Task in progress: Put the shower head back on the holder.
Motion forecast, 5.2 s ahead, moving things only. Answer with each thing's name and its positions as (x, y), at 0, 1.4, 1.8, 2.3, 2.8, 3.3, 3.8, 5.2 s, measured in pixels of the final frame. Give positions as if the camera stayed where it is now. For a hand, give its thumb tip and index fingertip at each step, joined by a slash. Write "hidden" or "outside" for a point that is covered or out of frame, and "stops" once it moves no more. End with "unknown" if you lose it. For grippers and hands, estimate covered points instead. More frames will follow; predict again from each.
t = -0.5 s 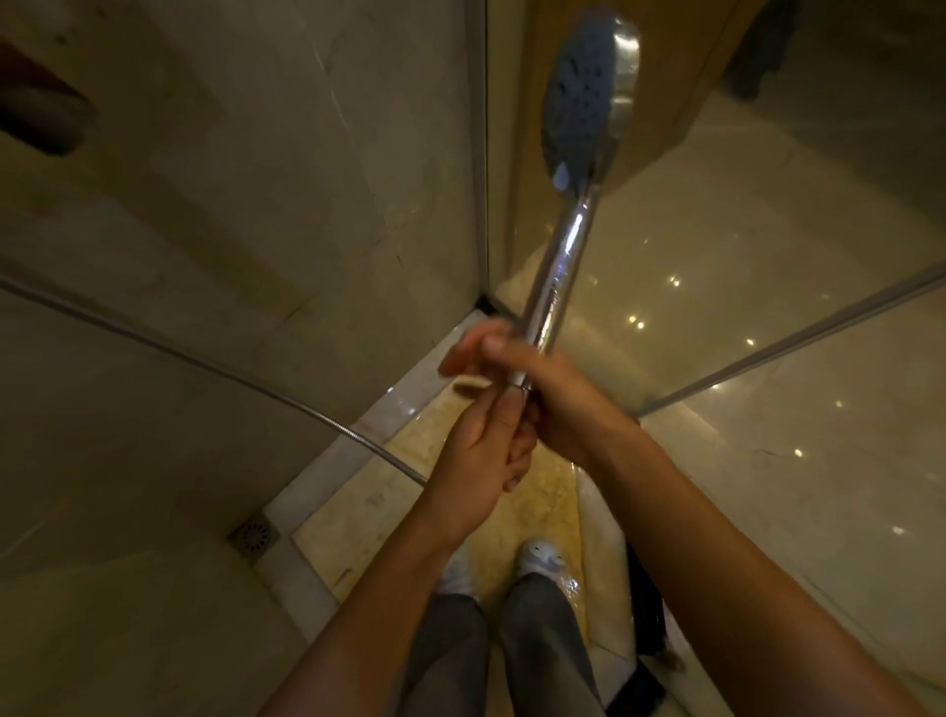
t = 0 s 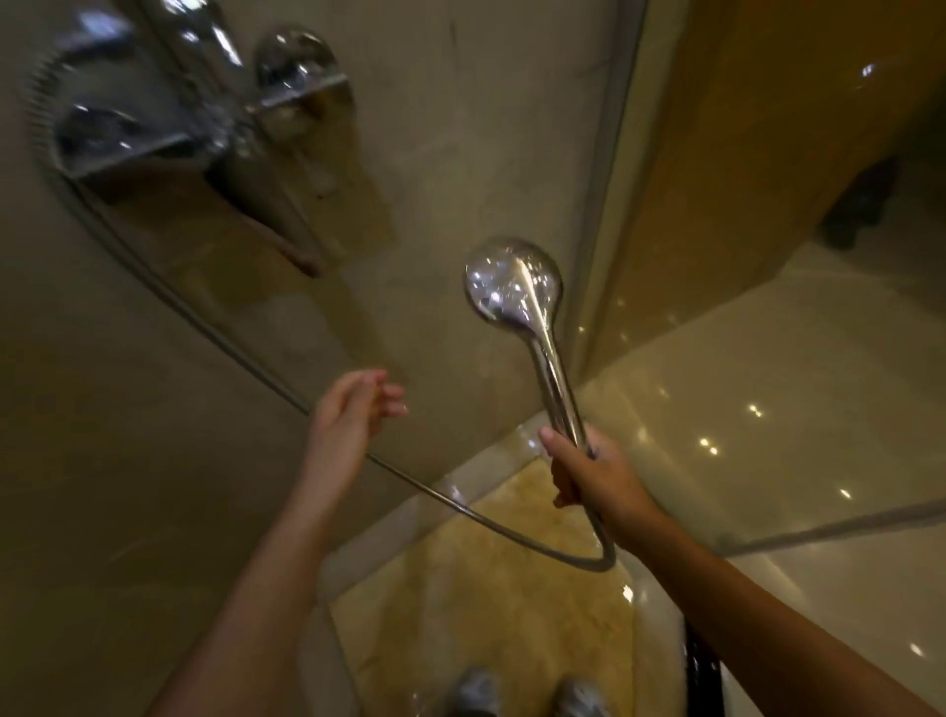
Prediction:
chrome handheld shower head: (529, 313) (509, 324) (522, 346) (542, 352) (537, 352) (537, 352) (530, 353) (477, 334)
chrome faucet lever: (269, 207) (281, 226) (281, 223) (272, 215) (272, 214) (271, 213) (271, 212) (287, 218)
left hand: (370, 373)/(394, 372) (260, 166)/(337, 223) (261, 166)/(336, 222) (264, 170)/(335, 222) (265, 173)/(331, 218) (265, 183)/(328, 218) (269, 183)/(326, 221) (299, 202)/(343, 231)
right hand: (537, 432)/(549, 448) (556, 406)/(567, 417) (581, 418)/(587, 424) (600, 425)/(603, 428) (597, 424)/(600, 430) (596, 424)/(599, 430) (587, 426)/(590, 427) (527, 432)/(540, 421)

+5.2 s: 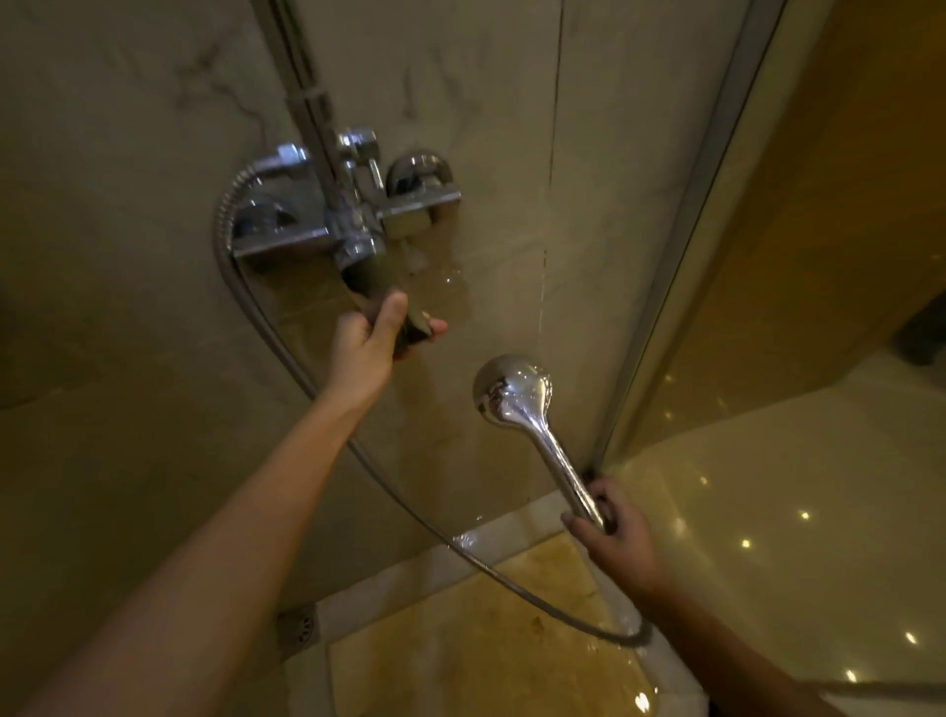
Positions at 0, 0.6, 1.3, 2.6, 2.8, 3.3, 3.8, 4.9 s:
chrome handheld shower head: (529, 414) (651, 154) hidden hidden hidden hidden hidden hidden
chrome faucet lever: (387, 300) (389, 299) (318, 281) hidden hidden hidden hidden hidden
left hand: (401, 291)/(432, 318) (409, 304)/(425, 319) (228, 27)/(255, 43) unknown
right hand: (565, 519)/(580, 511) (589, 344)/(587, 330) outside unknown

